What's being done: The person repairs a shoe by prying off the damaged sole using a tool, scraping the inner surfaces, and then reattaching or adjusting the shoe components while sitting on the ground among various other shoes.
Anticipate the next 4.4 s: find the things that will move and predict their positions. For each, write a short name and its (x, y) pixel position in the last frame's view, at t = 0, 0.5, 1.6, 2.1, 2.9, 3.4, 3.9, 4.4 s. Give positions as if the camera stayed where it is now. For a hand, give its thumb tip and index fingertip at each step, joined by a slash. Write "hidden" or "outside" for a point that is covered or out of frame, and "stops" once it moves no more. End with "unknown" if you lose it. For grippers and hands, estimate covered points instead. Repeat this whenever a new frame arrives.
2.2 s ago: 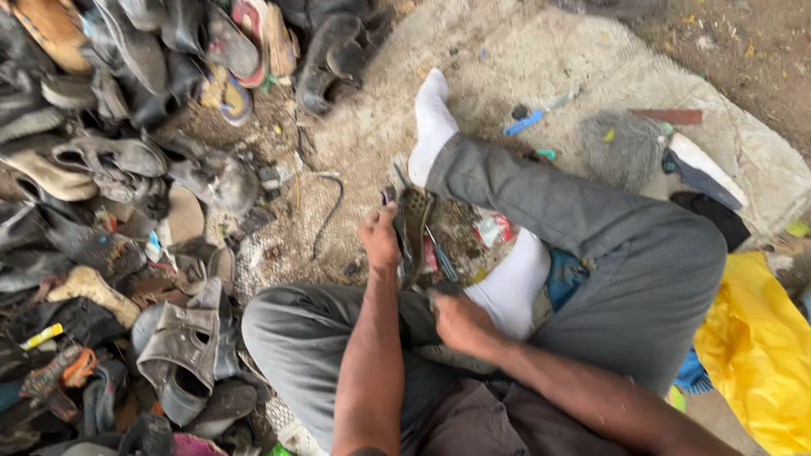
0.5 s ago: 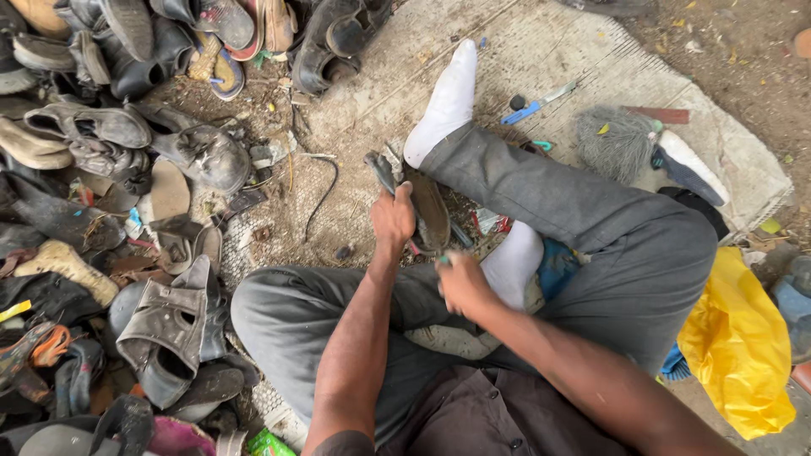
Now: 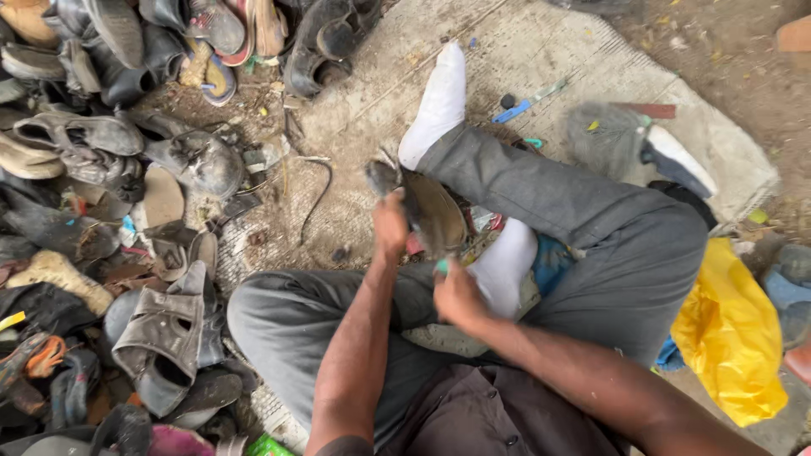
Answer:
teal-handled knife: (441, 266) (465, 293) hidden (477, 233) (494, 239) (537, 29) (315, 101) (369, 259)
worn grey-brown sandal upper: (390, 187) (398, 217) (382, 223) (223, 273) hidden hidden hidden hidden
tan shoe sole: (436, 215) (441, 212) (441, 212) (441, 212) (432, 268) hidden hidden hidden
dark grey strapped sandal upper: (317, 48) (317, 48) (317, 48) (317, 48) (317, 48) (317, 48) (311, 51) (337, 184)
left hand: (396, 192)/(403, 196) (401, 211)/(402, 213) (386, 216)/(378, 234) (232, 312)/(209, 279) (305, 193)/(304, 192) (320, 185)/(319, 182) stops
right hand: (439, 274)/(442, 271) (478, 312)/(471, 307) (440, 234)/(432, 225) (475, 256)/(484, 247) (484, 265)/(485, 263) outside (317, 113)/(320, 108) (359, 257)/(350, 247)

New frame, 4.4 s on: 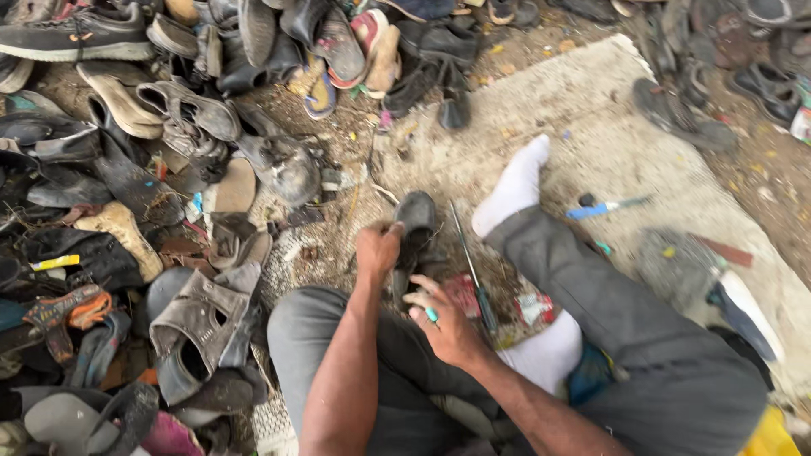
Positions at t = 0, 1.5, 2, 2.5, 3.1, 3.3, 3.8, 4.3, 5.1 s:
teal-handled knife: (428, 312) (455, 260) (453, 267) (458, 284) (439, 290) (442, 290) (442, 288) (437, 271) (427, 305)
dark grey strapped sandal upper: (413, 228) (437, 239) (436, 241) (436, 244) (435, 241) (440, 237) (435, 237) (435, 238) (433, 244)
left hand: (400, 220)/(394, 222) (445, 263)/(424, 243) (442, 264)/(422, 243) (440, 265)/(420, 244) (441, 263)/(421, 242) (443, 261)/(425, 240) (441, 263)/(421, 243) (442, 260)/(420, 238) (439, 264)/(415, 241)
right hand: (419, 307)/(413, 294) (469, 285)/(466, 262) (466, 289)/(464, 268) (459, 285)/(455, 279) (448, 306)/(442, 310) (442, 305)/(434, 303) (442, 292)/(444, 294) (439, 288)/(433, 285) (430, 313)/(424, 310)

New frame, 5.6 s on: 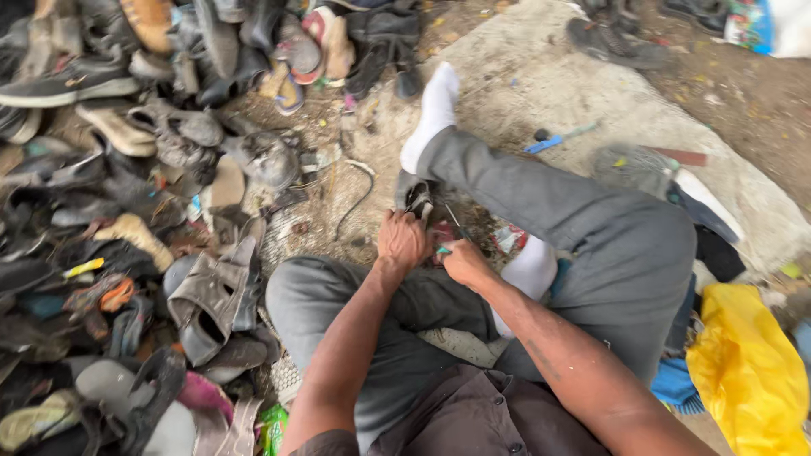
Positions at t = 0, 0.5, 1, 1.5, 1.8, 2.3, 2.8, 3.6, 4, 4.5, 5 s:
teal-handled knife: (440, 251) (459, 239) (461, 236) (470, 269) (458, 259) (455, 266) (462, 248) (444, 212) (445, 236) (439, 241) (431, 213)
dark grey strapped sandal upper: (414, 199) (435, 191) (437, 190) (443, 194) (439, 189) (436, 191) (459, 199) (403, 207) (397, 212) (395, 210) (394, 193)
left hand: (430, 230)/(420, 226) (448, 209)/(439, 221) (452, 210)/(443, 224) (452, 207)/(442, 224) (443, 201)/(435, 220) (434, 195)/(443, 196) (450, 226)/(459, 214) (428, 205)/(420, 203) (427, 206)/(418, 203) (426, 201)/(418, 201) (408, 181)/(399, 186)
right hand: (439, 253)/(438, 246) (462, 252)/(462, 249) (465, 250)/(466, 230) (469, 280)/(470, 260) (457, 273)/(460, 266) (452, 280)/(453, 266) (458, 250)/(464, 242) (441, 222)/(441, 214) (445, 242)/(448, 237) (439, 252)/(441, 247) (430, 223)/(432, 219)

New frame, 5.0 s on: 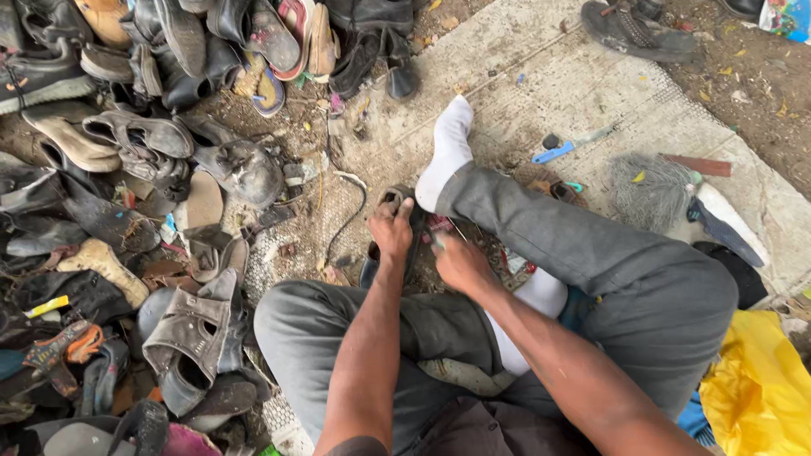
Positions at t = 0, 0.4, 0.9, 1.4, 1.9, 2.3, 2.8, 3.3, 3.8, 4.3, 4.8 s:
teal-handled knife: (437, 241) (429, 246) (436, 269) (429, 301) (435, 297) (442, 281) (433, 280) (423, 255) (436, 286) (441, 289) (433, 301)
dark grey strapped sandal upper: (395, 218) (393, 217) (397, 224) (397, 229) (397, 233) (382, 226) (380, 231) (384, 231) (389, 231) (398, 233) (398, 229)
left hand: (410, 205)/(400, 209) (406, 206)/(396, 221) (401, 207)/(394, 226) (395, 203)/(398, 216) (404, 270)/(396, 264) (405, 260)/(396, 252) (406, 257)/(398, 251) (403, 254)/(398, 250) (412, 248)/(404, 244) (418, 248)/(410, 245) (409, 242)/(392, 231)
right hand: (437, 252)/(439, 246) (435, 252)/(435, 246) (443, 288)/(441, 283) (437, 315)/(441, 313) (441, 313)/(443, 308) (447, 295)/(451, 287) (438, 296)/(442, 289) (423, 261)/(426, 256) (432, 292)/(436, 287) (433, 300)/(433, 296) (425, 306)/(433, 298)

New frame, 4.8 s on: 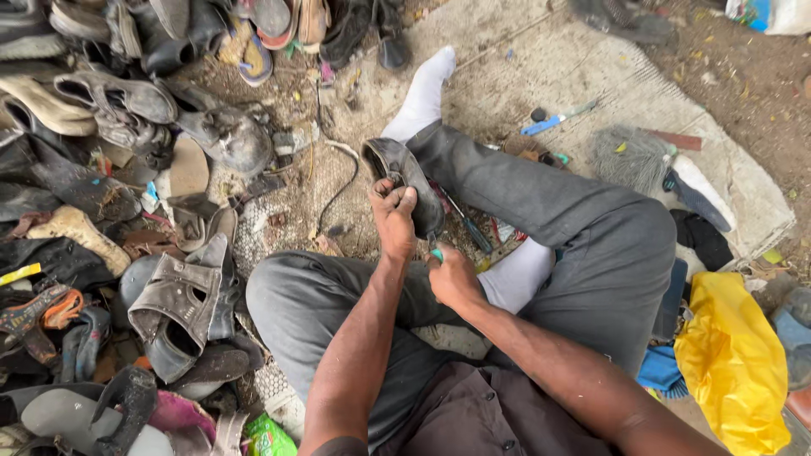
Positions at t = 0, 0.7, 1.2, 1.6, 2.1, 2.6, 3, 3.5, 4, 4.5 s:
teal-handled knife: (435, 251) (422, 256) (392, 192) (389, 194) (399, 215) (412, 218) (423, 220) (435, 222) (427, 214) (435, 233)
dark grey strapped sandal upper: (400, 180) (389, 190) (343, 191) (344, 197) (342, 203) (339, 228) (348, 265) (350, 182) (346, 189) (341, 170)
dark brown sandal sole: hidden hidden (388, 180) (399, 188) (397, 190) (394, 190) (401, 198) stops
left hand: (412, 192)/(393, 183) (408, 199)/(383, 195) (385, 222)/(380, 223) (390, 226)/(382, 225) (388, 234)/(381, 235) (387, 253)/(382, 252) (391, 276)/(386, 276) (379, 207)/(377, 221) (366, 203)/(365, 218) (364, 202)/(357, 201)
right hand: (428, 255)/(435, 249) (426, 266)/(425, 253) (407, 199)/(392, 185) (413, 211)/(401, 193) (413, 224)/(409, 220) (418, 237)/(412, 234) (470, 266)/(445, 247) (448, 233)/(443, 220) (441, 231)/(434, 216) (449, 243)/(443, 230)

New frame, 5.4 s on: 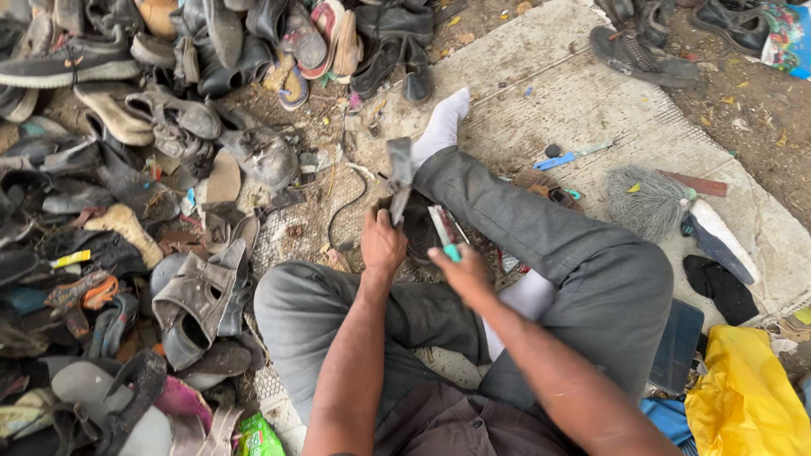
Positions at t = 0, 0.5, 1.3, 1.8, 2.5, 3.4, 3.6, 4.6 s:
teal-handled knife: (445, 237) (448, 243) (463, 245) (476, 247) (416, 105) (360, 98) (348, 89) (413, 263)
dark grey strapped sandal upper: (400, 180) (322, 169) hidden hidden hidden hidden hidden hidden
dark brown sandal sole: (419, 228) (397, 248) (424, 263) (434, 290) hidden hidden hidden hidden
small black shoe: (417, 76) (417, 76) (417, 76) (417, 76) (417, 76) (363, 190) (358, 205) (334, 193)
black leather shoe: (374, 68) (374, 68) (374, 68) (374, 68) (374, 68) (374, 68) (370, 61) (379, 179)
left hand: (399, 220)/(389, 217) (334, 205)/(327, 212) (135, 252)/(134, 257) (286, 208)/(285, 196) (359, 191)/(351, 182) (357, 182)/(351, 176) (363, 186)/(359, 183) (394, 214)/(374, 194)
right hand: (436, 252)/(444, 254) (442, 269)/(447, 265) (463, 274)/(465, 277) (498, 275)/(500, 281) (425, 124)/(426, 121) (372, 112)/(373, 106) (362, 98)/(361, 89) (410, 280)/(407, 265)

